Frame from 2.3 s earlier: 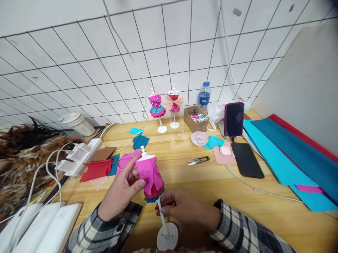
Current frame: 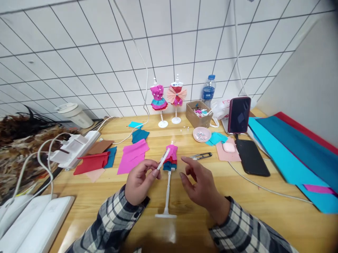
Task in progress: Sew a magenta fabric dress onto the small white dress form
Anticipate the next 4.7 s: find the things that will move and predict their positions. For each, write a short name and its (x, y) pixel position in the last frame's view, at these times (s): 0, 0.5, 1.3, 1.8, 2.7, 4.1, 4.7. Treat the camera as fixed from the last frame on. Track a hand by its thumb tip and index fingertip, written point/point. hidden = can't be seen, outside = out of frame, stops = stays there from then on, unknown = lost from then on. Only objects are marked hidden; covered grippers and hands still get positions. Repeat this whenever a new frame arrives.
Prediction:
thin white tape roll: (163, 159) (177, 181) (164, 173) (167, 174) (137, 154) (137, 158) (137, 158)
left hand: (155, 171)/(156, 169) (171, 192)/(180, 191) (171, 184)/(174, 178) (170, 182)/(174, 177) (142, 162)/(145, 151) (167, 182)/(173, 181) (166, 182)/(169, 183)
right hand: (184, 175)/(179, 164) (184, 177)/(179, 169) (171, 180)/(173, 179) (178, 176)/(177, 177) (175, 176)/(176, 180) (172, 184)/(168, 180) (171, 181)/(169, 180)

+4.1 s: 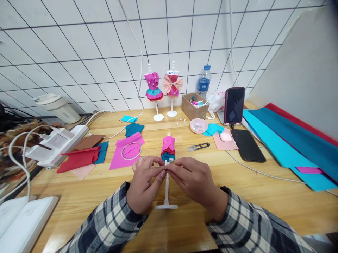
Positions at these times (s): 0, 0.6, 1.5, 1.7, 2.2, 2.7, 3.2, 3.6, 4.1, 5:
left hand: (165, 171)/(172, 169) (165, 170)/(168, 172) (165, 170)/(168, 173) (164, 170)/(166, 174) (164, 169)/(167, 173) (166, 172)/(167, 176) (167, 175)/(175, 175) (165, 176)/(176, 176) (156, 167)/(166, 167) (167, 176)/(176, 187)
right hand: (170, 172)/(167, 168) (169, 169)/(167, 168) (169, 171)/(166, 170) (169, 171)/(165, 171) (170, 171)/(165, 169) (171, 172)/(169, 173) (175, 167)/(174, 166) (180, 156)/(184, 157) (198, 93)/(193, 92) (169, 173)/(167, 174)

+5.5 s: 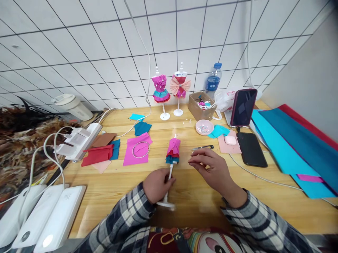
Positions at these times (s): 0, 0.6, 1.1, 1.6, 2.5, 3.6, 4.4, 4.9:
small white dress form with magenta dress: (173, 151) (177, 175) (177, 179) (177, 184) stops
left hand: (173, 179)/(170, 179) (153, 183)/(151, 186) (181, 194)/(179, 179) (176, 196)/(175, 187) (175, 197)/(176, 189) (176, 197)/(176, 189) (175, 197)/(177, 189) (172, 197)/(173, 189)
right hand: (192, 162)/(189, 163) (186, 168)/(183, 168) (187, 172)/(184, 172) (184, 183)/(176, 184) (182, 187)/(177, 186) (185, 184)/(182, 181) (182, 189)/(176, 187) (184, 192)/(178, 185)

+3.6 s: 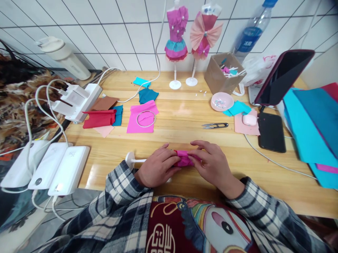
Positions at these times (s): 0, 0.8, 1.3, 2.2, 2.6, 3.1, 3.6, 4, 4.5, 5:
small white dress form with magenta dress: (181, 159) (180, 158) (182, 158) (181, 154) (207, 117) (219, 125) (216, 121) (214, 120) (201, 111) (177, 70)
left hand: (180, 168)/(182, 160) (180, 168)/(182, 161) (176, 167)/(179, 160) (169, 163)/(174, 156) (122, 152)/(127, 102) (250, 126)/(227, 114) (239, 126)/(219, 113) (237, 131)/(215, 116) (217, 103)/(200, 84) (200, 34)/(186, 25)
right hand: (192, 157)/(189, 154) (188, 161)/(181, 159) (190, 164)/(185, 157) (199, 154)/(195, 150) (238, 105)/(227, 107) (243, 92)/(228, 101) (235, 97)/(228, 102) (235, 101)/(228, 107) (223, 93)/(210, 72) (181, 113)/(176, 114)

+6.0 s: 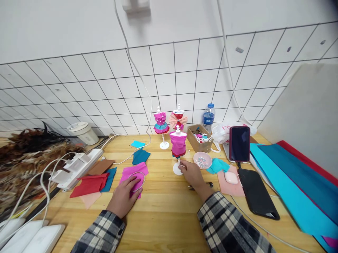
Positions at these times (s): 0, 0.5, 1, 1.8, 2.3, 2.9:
small white dress form with magenta dress: (178, 144) (171, 141) (152, 157) (155, 159) (154, 160) (168, 153)
left hand: (141, 187)/(140, 178) (156, 165)/(153, 150) (161, 155)/(155, 144) (158, 161)/(155, 148) (159, 157)/(156, 148) (143, 159)/(145, 143)
right hand: (180, 166)/(177, 162) (175, 172)/(171, 170) (170, 181)/(166, 178) (169, 181)/(165, 179) (169, 183)/(164, 180) (173, 175)/(172, 174)

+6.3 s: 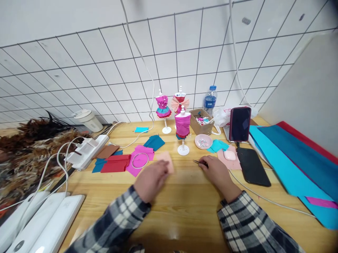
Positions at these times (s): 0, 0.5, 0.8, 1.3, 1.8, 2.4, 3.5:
thin white tape roll: (140, 160) (140, 160) (141, 160) (142, 158) (169, 162) (170, 168) (166, 170)
small peach fabric piece: (165, 161) (179, 175) (177, 177) stops
black thread snips: (201, 162) (191, 165) (196, 160) (185, 161) hidden hidden (190, 168)
left hand: (165, 174)/(166, 172) (179, 185)/(180, 181) (152, 166)/(152, 165) (139, 166)/(140, 164) (157, 169)/(158, 167) (169, 181)/(173, 181) (170, 181)/(176, 177)
right hand: (200, 164)/(200, 164) (194, 162)/(190, 162) (198, 159)/(194, 158) (188, 159)/(187, 160) (180, 167)/(177, 153) (179, 173)/(176, 161) (172, 178)/(170, 177)

